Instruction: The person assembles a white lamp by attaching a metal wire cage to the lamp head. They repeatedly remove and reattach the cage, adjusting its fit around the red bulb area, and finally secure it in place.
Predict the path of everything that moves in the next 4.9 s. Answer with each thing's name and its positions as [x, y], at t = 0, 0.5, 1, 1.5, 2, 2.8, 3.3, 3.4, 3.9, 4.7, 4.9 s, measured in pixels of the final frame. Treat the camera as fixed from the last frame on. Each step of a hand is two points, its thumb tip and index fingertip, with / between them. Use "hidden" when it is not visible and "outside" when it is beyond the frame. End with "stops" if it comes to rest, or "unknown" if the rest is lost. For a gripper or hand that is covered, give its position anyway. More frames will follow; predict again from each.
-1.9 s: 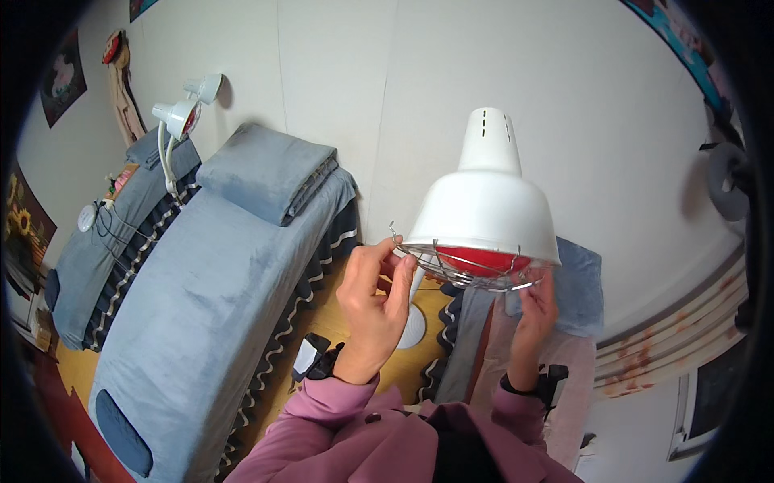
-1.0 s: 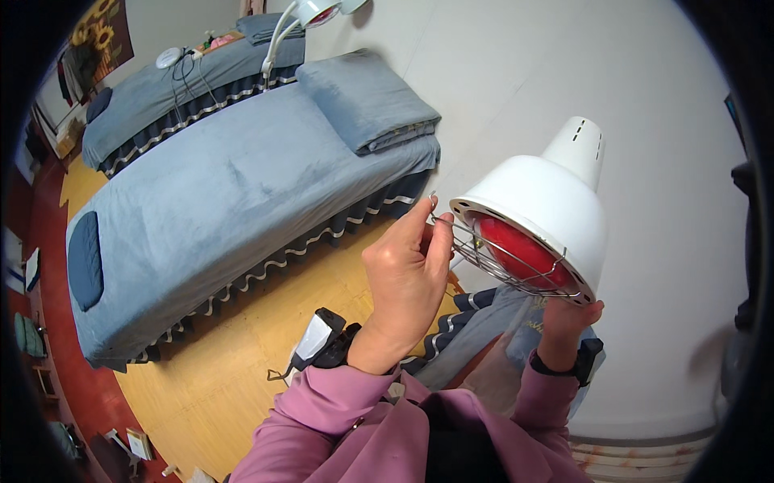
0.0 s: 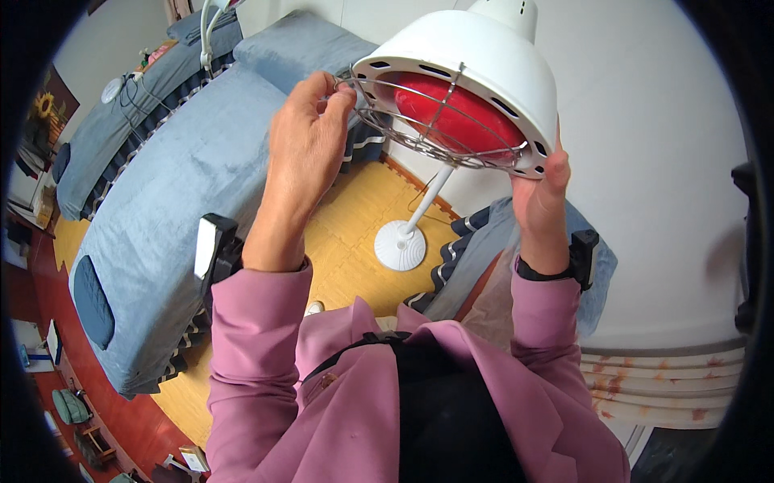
metal wire cage: [429, 133] [431, 183] [434, 197] [414, 238] [430, 230] [453, 232] [480, 249] [473, 247] [442, 249] [432, 254] [440, 259]
white lamp with red bulb: [469, 72] [496, 118] [487, 137] [485, 172] [492, 162] [507, 152] [524, 167] [518, 167] [519, 178] [523, 186] [534, 193]
left hand: [341, 86]/[341, 108] [370, 99]/[381, 119] [359, 129]/[371, 139] [354, 154]/[359, 141] [369, 170]/[382, 153] [379, 171]/[385, 141] [424, 199]/[406, 146] [409, 188]/[396, 143] [368, 176]/[377, 158] [345, 178]/[348, 152] [358, 187]/[360, 159]
right hand: [562, 158]/[530, 86] [517, 207]/[527, 204] [521, 225]/[525, 204] [498, 265]/[512, 230] [494, 244]/[502, 225] [525, 253]/[518, 230] [547, 255]/[529, 245] [540, 253]/[522, 241] [523, 260]/[525, 239] [512, 256]/[508, 250] [526, 264]/[509, 257]

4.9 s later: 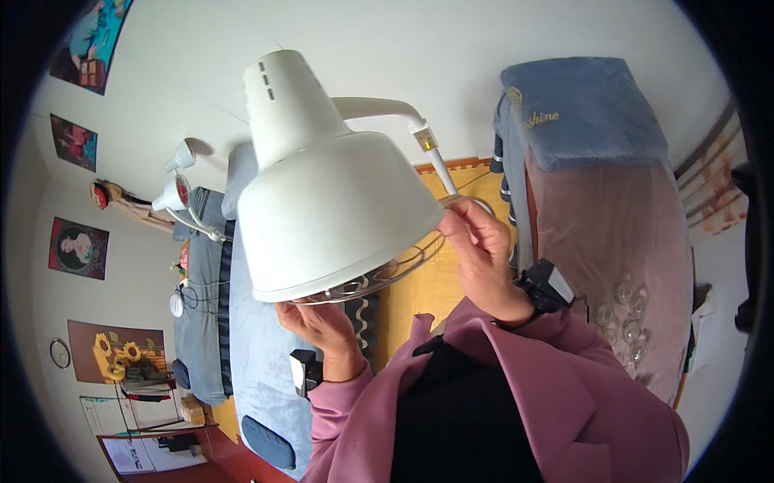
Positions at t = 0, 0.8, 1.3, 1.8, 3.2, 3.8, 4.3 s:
metal wire cage: [369, 279] [409, 298] [412, 251] [380, 224] [369, 342] [341, 327] [323, 324]
white lamp with red bulb: [329, 199] [361, 220] [375, 180] [296, 211] [333, 236] stops
left hand: [286, 283]/[283, 261] [329, 278]/[286, 263] [328, 266]/[323, 265] [302, 245]/[294, 256] [332, 320]/[324, 321] [296, 347]/[297, 345] [291, 353]/[292, 348]
right hand: [442, 215]/[428, 222] [475, 244]/[467, 245] [497, 206]/[480, 202] [467, 185]/[450, 190] [407, 365]/[397, 345] [378, 350]/[360, 309] [342, 309]/[339, 306]

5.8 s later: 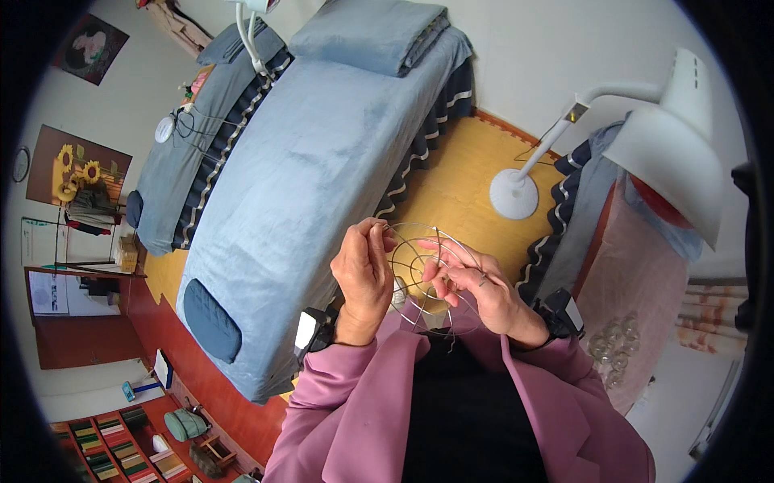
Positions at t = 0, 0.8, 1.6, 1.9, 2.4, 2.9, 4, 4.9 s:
metal wire cage: [426, 280] [422, 294] [394, 228] [328, 210] [326, 212] [327, 220] stops
left hand: [374, 227]/[380, 225] [375, 243]/[386, 246] [341, 204]/[348, 203] [291, 213]/[294, 213] [300, 222]/[300, 223] [303, 245]/[303, 241] [301, 237]/[301, 245] [306, 237]/[307, 247]
right hand: [452, 267]/[422, 245] [446, 291]/[414, 260] [430, 202]/[413, 197] [361, 203]/[359, 204] [349, 202]/[353, 202] [354, 207]/[355, 207] stops

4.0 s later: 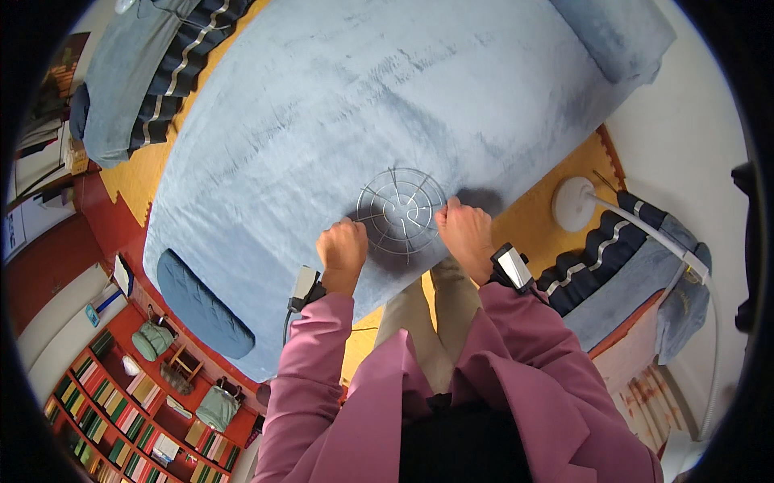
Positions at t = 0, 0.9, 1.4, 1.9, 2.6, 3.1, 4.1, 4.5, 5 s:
metal wire cage: [402, 211] [402, 207] [403, 209] [400, 209] [420, 263] [400, 206] stops
left hand: [355, 226]/[351, 236] [361, 223]/[356, 233] [362, 224]/[357, 236] [357, 222]/[357, 223] [315, 237]/[323, 221] [351, 194]/[350, 190] [350, 224]/[348, 229] stops
right hand: [444, 211]/[454, 214] [441, 206]/[452, 211] [442, 205]/[452, 212] [438, 203]/[439, 204] [490, 219]/[472, 226] [453, 214]/[447, 221] [441, 213]/[447, 219] [442, 212]/[444, 217] [434, 206]/[441, 216]

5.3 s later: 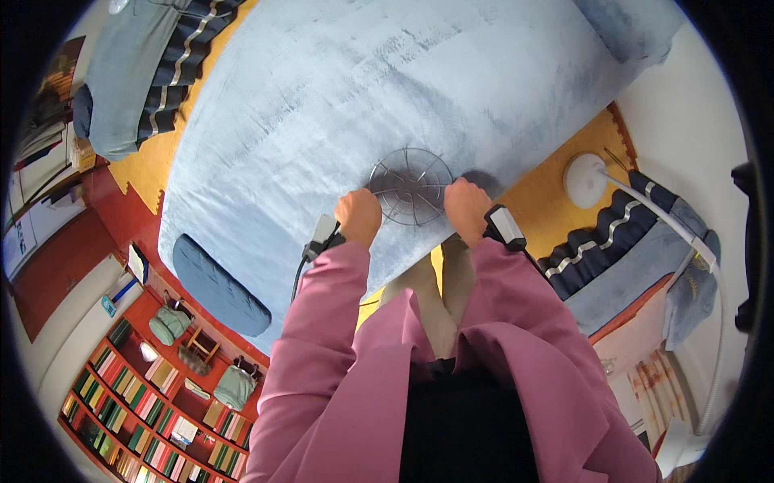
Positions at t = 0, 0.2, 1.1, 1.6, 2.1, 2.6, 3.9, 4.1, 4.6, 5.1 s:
metal wire cage: [411, 187] [411, 186] [537, 326] [624, 452] [624, 456] [648, 432] [654, 421] [651, 418] [654, 420] [655, 425]
left hand: [369, 199]/[364, 206] [366, 201]/[362, 205] [522, 316]/[541, 308] [639, 458]/[645, 460] [625, 459]/[630, 468] [649, 438]/[651, 443] [649, 444]/[658, 456] [646, 440]/[649, 446] [646, 449]/[651, 451] [645, 454]/[651, 455]
right hand: [448, 185]/[455, 193] [450, 185]/[457, 191] [532, 307]/[521, 308] [615, 448]/[633, 436] [626, 447]/[634, 444] [648, 427]/[657, 422] [661, 407]/[683, 389] [663, 404]/[684, 386] [663, 404]/[680, 387] [665, 405]/[674, 399]

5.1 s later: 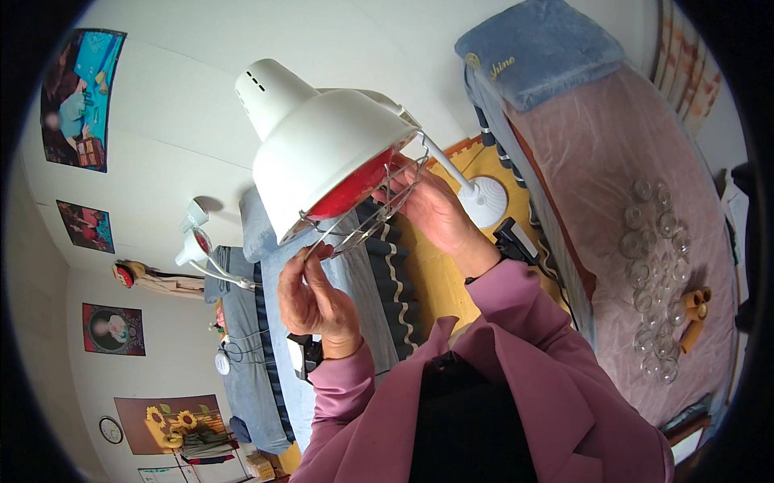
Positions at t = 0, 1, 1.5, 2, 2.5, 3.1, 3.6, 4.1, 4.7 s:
metal wire cage: [369, 215] [403, 224] [415, 250] [425, 252] [416, 238] [399, 237] [405, 238] [427, 255] [428, 220]
white lamp with red bulb: [323, 149] [335, 162] [341, 173] [342, 173] [333, 168] [326, 170] [327, 173] [326, 178] [320, 173]
left hand: [307, 262]/[299, 251] [347, 257]/[306, 245] [355, 270]/[305, 224] [348, 251]/[286, 206] [360, 213]/[293, 173] [370, 246]/[297, 216] [371, 249]/[296, 214] [361, 260]/[289, 228] [358, 230]/[301, 184]
right hand: [410, 169]/[389, 163] [437, 171]/[415, 165] [444, 187]/[420, 179] [435, 183]/[414, 178] [415, 181]/[398, 179] [422, 184]/[409, 185] [414, 185]/[399, 184] [421, 180]/[402, 180] [393, 176]/[372, 178]

